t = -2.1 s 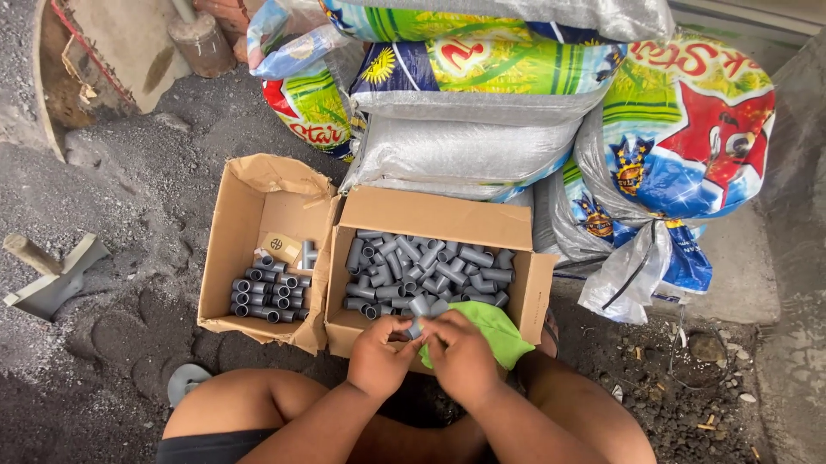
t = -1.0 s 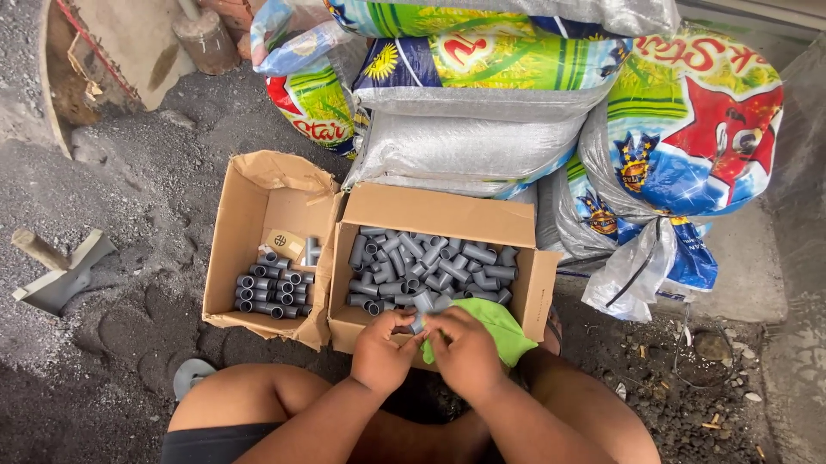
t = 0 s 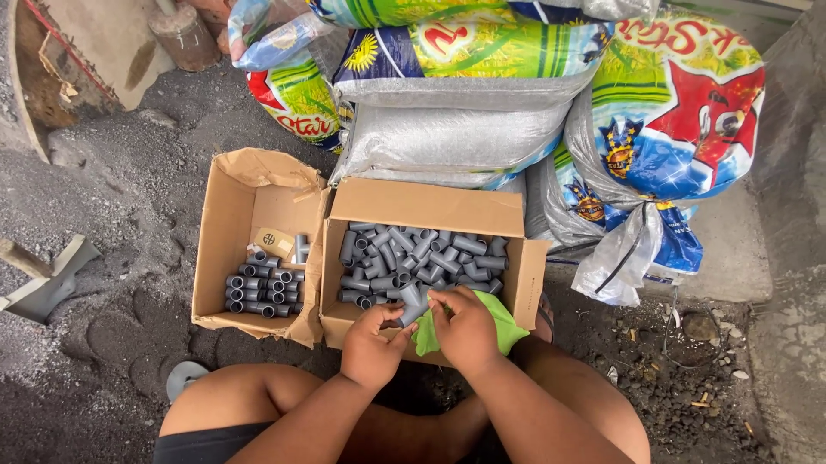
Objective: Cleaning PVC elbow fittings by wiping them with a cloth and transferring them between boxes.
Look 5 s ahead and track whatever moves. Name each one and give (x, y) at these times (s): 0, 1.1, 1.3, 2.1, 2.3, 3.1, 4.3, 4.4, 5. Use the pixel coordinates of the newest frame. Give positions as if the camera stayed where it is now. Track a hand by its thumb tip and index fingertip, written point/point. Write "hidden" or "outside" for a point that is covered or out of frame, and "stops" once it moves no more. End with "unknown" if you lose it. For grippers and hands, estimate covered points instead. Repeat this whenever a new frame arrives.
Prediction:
left hand: (413, 327)/(402, 315) (396, 309)/(390, 285) (397, 310)/(391, 285) (398, 308)/(391, 285) (401, 308)/(393, 283) (404, 308)/(398, 280) (404, 312)/(393, 307) (402, 309)/(397, 307) (404, 315)/(405, 310)
right hand: (433, 305)/(427, 295) (425, 309)/(419, 294) (418, 315)/(414, 298) (419, 311)/(415, 292) (423, 308)/(421, 288) (420, 311)/(417, 295) (428, 305)/(423, 290) stops

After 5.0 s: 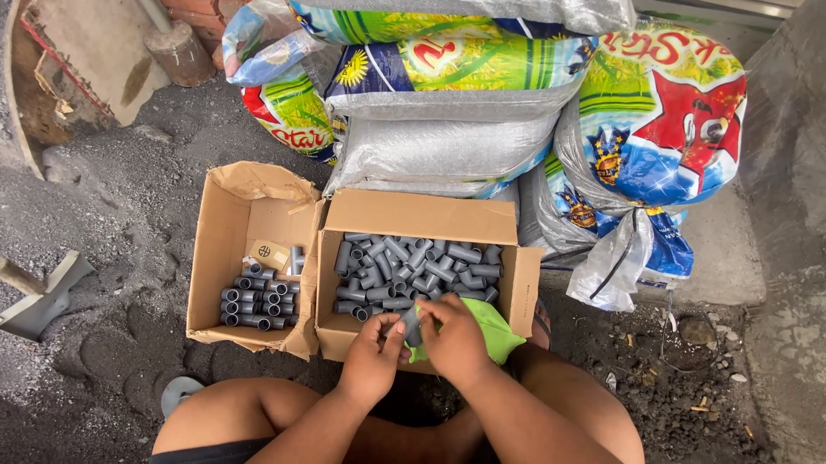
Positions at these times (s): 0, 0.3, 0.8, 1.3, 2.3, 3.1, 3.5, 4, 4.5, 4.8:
left hand: (400, 326)/(402, 322) (406, 332)/(406, 317) (413, 343)/(406, 327) (411, 343)/(406, 327) (405, 336)/(398, 327) (402, 326)/(400, 331) (401, 327)/(411, 315) (402, 329)/(409, 306) (380, 313)/(400, 304) (389, 316)/(399, 307)
right hand: (425, 318)/(416, 301) (421, 319)/(415, 304) (427, 318)/(420, 309) (420, 320)/(412, 311) (404, 329)/(413, 309) (404, 325)/(405, 298) (415, 318)/(409, 291) (417, 320)/(408, 291) (423, 322)/(418, 304) (417, 326)/(418, 306)

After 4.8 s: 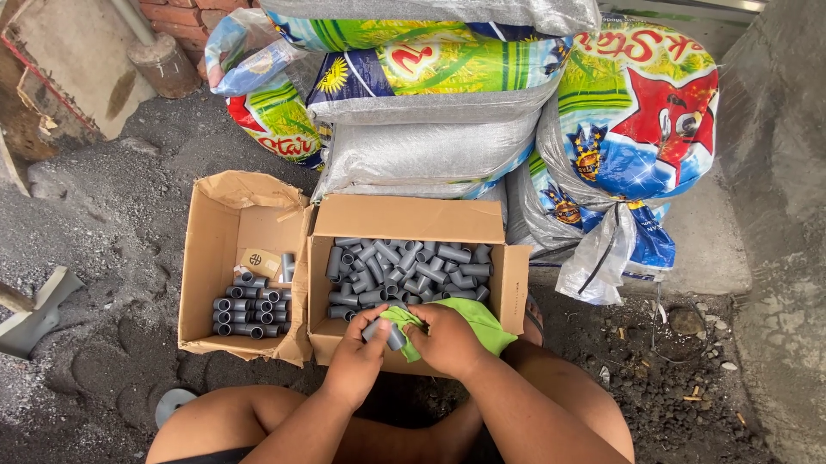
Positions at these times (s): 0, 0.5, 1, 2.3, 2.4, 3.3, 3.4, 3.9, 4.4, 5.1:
gray PVC tee fitting: (385, 334) (383, 343) (375, 364) (407, 342) (408, 344) (393, 329) (394, 327) (384, 333) (389, 330) (397, 320)
lime green cloth: (458, 325) (458, 324) (457, 331) (477, 329) (478, 330) (468, 326) (459, 320) stops
left hand: (378, 318)/(388, 308) (382, 319)/(393, 319) (392, 343)/(395, 347) (412, 351)/(404, 330) (413, 352)/(403, 333) (397, 332)/(394, 318) (398, 330)/(392, 317) (398, 335)/(390, 318) (398, 339)/(393, 317) (392, 337)/(389, 320)
right hand: (407, 327)/(407, 307) (409, 348)/(409, 337) (411, 359)/(403, 347) (406, 307)/(414, 327) (408, 306)/(415, 330) (418, 311)/(415, 300) (426, 304)/(421, 285) (402, 326)/(396, 310) (401, 328)/(395, 308) (395, 334)/(393, 330)

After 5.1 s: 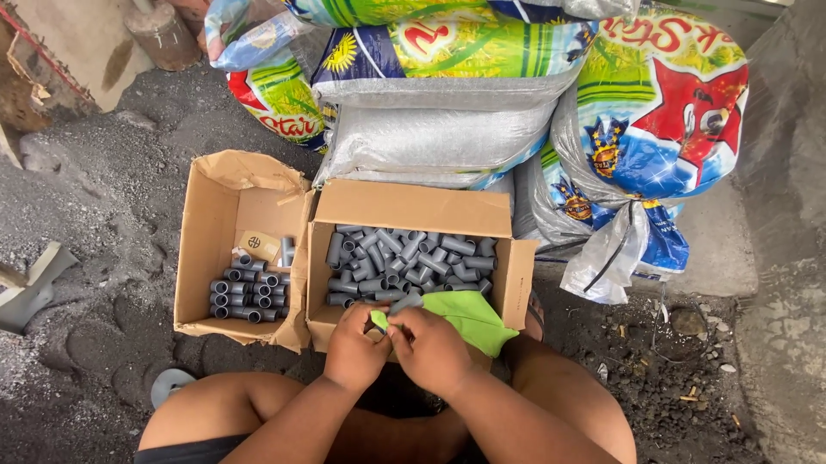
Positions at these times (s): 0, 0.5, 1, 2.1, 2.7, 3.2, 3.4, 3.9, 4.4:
left hand: (392, 329)/(389, 311) (398, 330)/(385, 311) (391, 335)/(390, 330) (393, 340)/(395, 338) (399, 332)/(386, 313) (398, 328)/(382, 306) (399, 331)/(384, 308) (400, 328)/(391, 305) (387, 314)/(388, 290)
right hand: (395, 327)/(394, 322) (414, 315)/(404, 296) (412, 315)/(407, 309) (414, 318)/(406, 319) (418, 308)/(413, 304) (417, 311)/(414, 305) (419, 308)/(416, 307) (418, 310)/(415, 307) (402, 319)/(402, 316)

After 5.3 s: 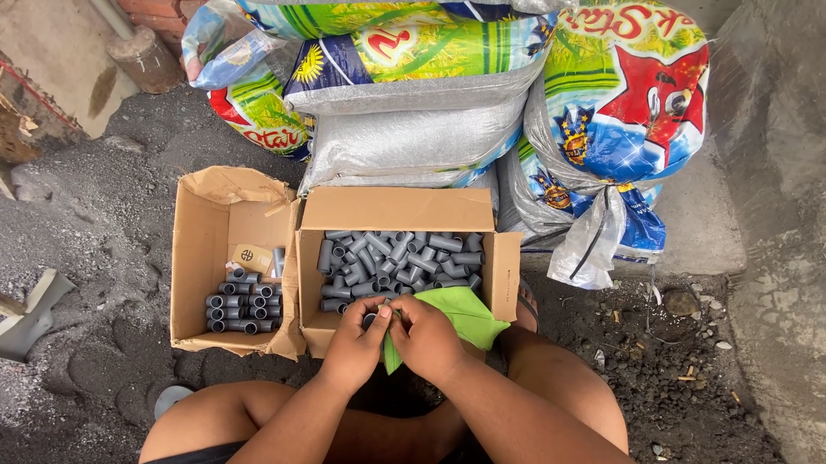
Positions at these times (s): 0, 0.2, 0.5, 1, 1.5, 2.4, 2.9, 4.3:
left hand: (383, 308)/(383, 300) (377, 305)/(377, 295) (376, 303)/(380, 292) (363, 299)/(374, 299) (371, 302)/(385, 307) (384, 311)/(380, 292) (388, 313)/(380, 293) (389, 324)/(383, 296)
right hand: (392, 318)/(391, 321) (391, 329)/(390, 332) (387, 329)/(386, 331) (376, 355)/(369, 358) (386, 330)/(379, 328) (396, 321)/(384, 299) (402, 319)/(385, 299) (404, 323)/(388, 299)

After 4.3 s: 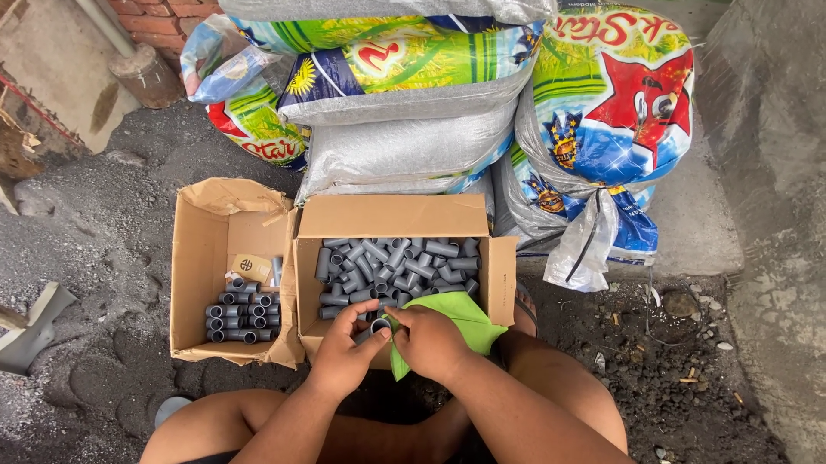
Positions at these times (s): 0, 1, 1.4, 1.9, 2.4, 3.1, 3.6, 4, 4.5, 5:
gray PVC tee fitting: (381, 327) (364, 338) (368, 339) (368, 339) (370, 325) (368, 330) (382, 326) (372, 315) (371, 308) (378, 312)
left hand: (386, 332)/(379, 304) (354, 304)/(356, 323) (355, 305)/(364, 324) (361, 306)/(376, 322) (375, 313)/(378, 313) (378, 320)/(354, 340) (390, 338)/(388, 317) (377, 323)/(376, 308) (373, 314)/(372, 308) (359, 311)/(369, 301)
right hand: (401, 330)/(385, 307) (385, 339)/(370, 314) (383, 333)/(368, 315) (374, 342)/(366, 336) (389, 324)/(384, 323) (385, 330)/(383, 329) (403, 308)/(398, 304) (394, 319)/(388, 304) (394, 317)/(393, 312) (386, 331)/(381, 327)

